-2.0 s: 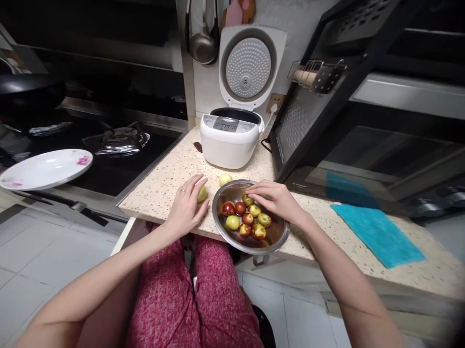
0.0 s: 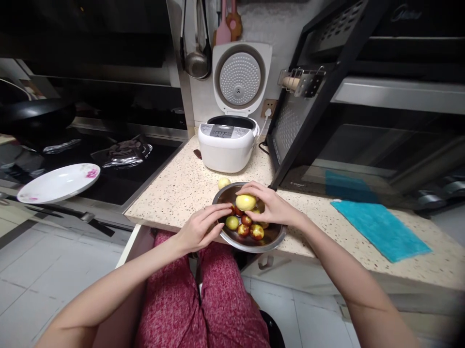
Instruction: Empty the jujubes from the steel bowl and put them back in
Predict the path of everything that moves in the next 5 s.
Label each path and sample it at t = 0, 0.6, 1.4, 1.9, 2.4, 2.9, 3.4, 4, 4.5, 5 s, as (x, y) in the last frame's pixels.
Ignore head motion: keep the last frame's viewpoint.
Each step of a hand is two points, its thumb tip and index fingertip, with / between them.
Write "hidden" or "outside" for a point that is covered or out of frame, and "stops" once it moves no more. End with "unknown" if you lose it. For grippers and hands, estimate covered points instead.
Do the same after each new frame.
large yellow jujube: (246, 202) (239, 209) (235, 208) (235, 208) (235, 208) (235, 208) (235, 208) (227, 194) stops
large pale yellow jujube: (224, 182) (224, 182) (224, 184) (247, 187) (253, 223) (262, 219) (262, 219) (242, 210) (247, 210) (248, 209)
left hand: (222, 226)/(233, 213) (213, 229)/(228, 218) (214, 226)/(231, 214) (213, 224)/(229, 214) (213, 225)/(229, 214) (212, 226)/(229, 214) (216, 228)/(231, 209) (219, 224)/(230, 205) (217, 224)/(228, 204) (217, 221)/(227, 201)
right hand: (247, 212)/(237, 198) (244, 217)/(233, 197) (228, 186)/(217, 184) (245, 198)/(241, 180) (253, 237)/(246, 218) (262, 194)/(258, 184) (265, 212)/(266, 205) (246, 221)/(239, 205) (253, 180)/(252, 179) (256, 197)/(271, 207)

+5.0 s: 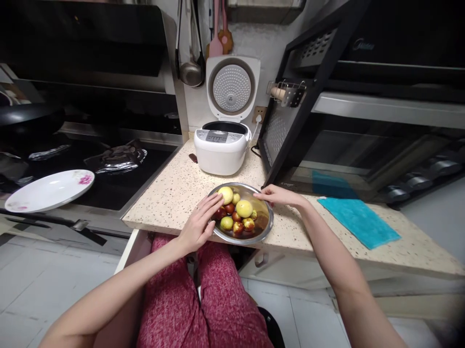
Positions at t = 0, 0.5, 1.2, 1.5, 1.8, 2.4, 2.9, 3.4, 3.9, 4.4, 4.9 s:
steel bowl: (240, 214) (245, 200) (241, 189) (246, 187) (251, 184) (261, 183) (256, 187) (210, 239) (202, 239) (202, 236) (203, 234)
large yellow jujube: (225, 195) (232, 186) (221, 195) (222, 195) (222, 195) (232, 194) stops
large pale yellow jujube: (244, 208) (239, 195) (220, 188) stops
red and yellow mottled jujube: (248, 224) (251, 213) (246, 203) (247, 201) (248, 199) (257, 204) stops
speckled yellow-green jujube: hidden (258, 202) (251, 194) hidden hidden hidden hidden (256, 185) stops
green jujube: (227, 223) (233, 210) (226, 202) (226, 201) (227, 200) hidden hidden hidden hidden (231, 186) (231, 186)
left hand: (216, 221)/(225, 201) (230, 214)/(222, 182) (231, 214)/(220, 177) (230, 211)/(221, 178) (229, 210)/(220, 178) (229, 215)/(220, 179) (206, 203)/(205, 180) (195, 290)/(206, 256) (197, 284)/(207, 262) (191, 265)/(207, 258) (201, 275)/(209, 258)
right hand: (252, 197)/(265, 205) (262, 185)/(274, 193) (248, 170)/(261, 172) unknown

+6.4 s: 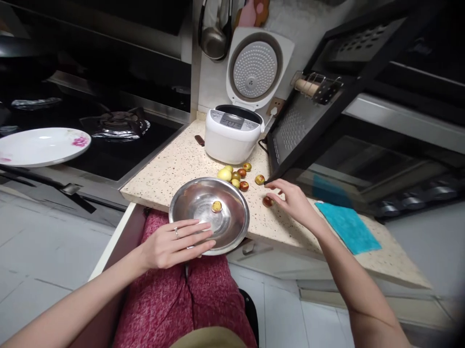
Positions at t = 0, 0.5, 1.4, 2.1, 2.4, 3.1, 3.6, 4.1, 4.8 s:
steel bowl: (209, 216) (210, 217) (209, 217) (213, 215) (214, 214) (218, 214) stops
red and yellow mottled jujube: (267, 200) (265, 200) (220, 221) (229, 222) stops
speckled yellow-green jujube: (259, 180) (259, 180) (259, 180) (258, 180) (255, 184) (219, 189) (211, 199) (218, 204) (218, 204)
right hand: (267, 193)/(264, 190) (267, 203)/(263, 201) (227, 217)/(224, 212) (262, 182)/(255, 180) (255, 186)/(252, 182) (222, 195)/(211, 186) (212, 205)/(205, 199) (245, 173)/(243, 173) (242, 187)/(241, 180)

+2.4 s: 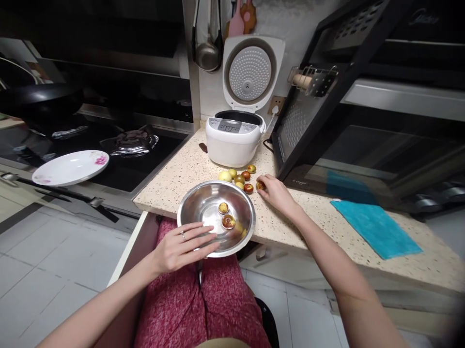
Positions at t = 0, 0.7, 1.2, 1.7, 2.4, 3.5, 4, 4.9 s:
speckled yellow-green jujube: (260, 186) (219, 193) (214, 204) (218, 208) stops
red jujube with yellow patch: (248, 188) (248, 188) (248, 188) (248, 188) (250, 183) (233, 204) (230, 209) (230, 209)
right hand: (260, 188)/(257, 184) (223, 199)/(212, 191) (216, 209)/(209, 204) (247, 176)/(245, 176) (247, 190)/(245, 183) (234, 208)/(223, 204) (234, 199)/(225, 195) (241, 193)/(237, 188)

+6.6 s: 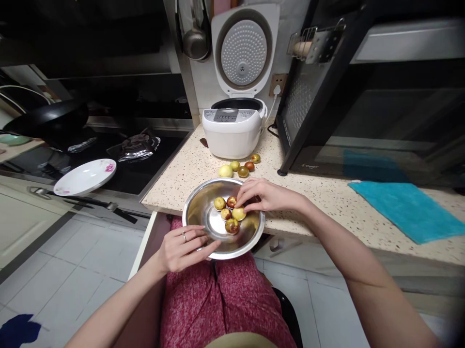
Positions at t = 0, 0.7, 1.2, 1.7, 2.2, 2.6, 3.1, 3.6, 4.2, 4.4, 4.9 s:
large yellow jujube: (238, 214) (231, 224) stops
green jujube: (243, 172) (247, 175) (249, 178) (226, 190) (207, 217) (200, 225) stops
dark red jujube: (249, 166) (249, 166) (249, 166) (249, 166) (249, 166) (249, 166) (248, 167) (249, 170) (226, 184) (225, 193) (220, 202)
right hand: (241, 212)/(234, 211) (246, 177)/(236, 172) (249, 181)/(245, 178) (232, 198)/(226, 186) (216, 224)/(207, 217) (221, 198)/(213, 193) (251, 170)/(242, 164) (249, 175)/(243, 169) (232, 189)/(227, 178) (232, 197)/(222, 191) (233, 198)/(221, 199)

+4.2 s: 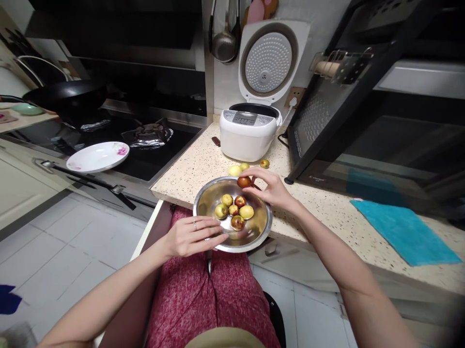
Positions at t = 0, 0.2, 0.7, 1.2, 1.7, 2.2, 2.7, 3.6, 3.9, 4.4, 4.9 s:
dark red jujube: (244, 182) (242, 190) (238, 197) (240, 201) stops
yellow-brown jujube: (264, 163) (264, 163) (264, 163) (264, 163) (264, 163) (266, 169) (255, 168) (241, 197) stops
right hand: (244, 188)/(240, 177) (242, 196)/(234, 188) (242, 197)/(231, 196) (250, 179)/(242, 175) (266, 171)/(259, 160) (267, 172)/(258, 168) (253, 176)/(249, 166) (246, 201)/(238, 201) (245, 200)/(238, 201) (253, 178)/(242, 166) (253, 177)/(246, 166)

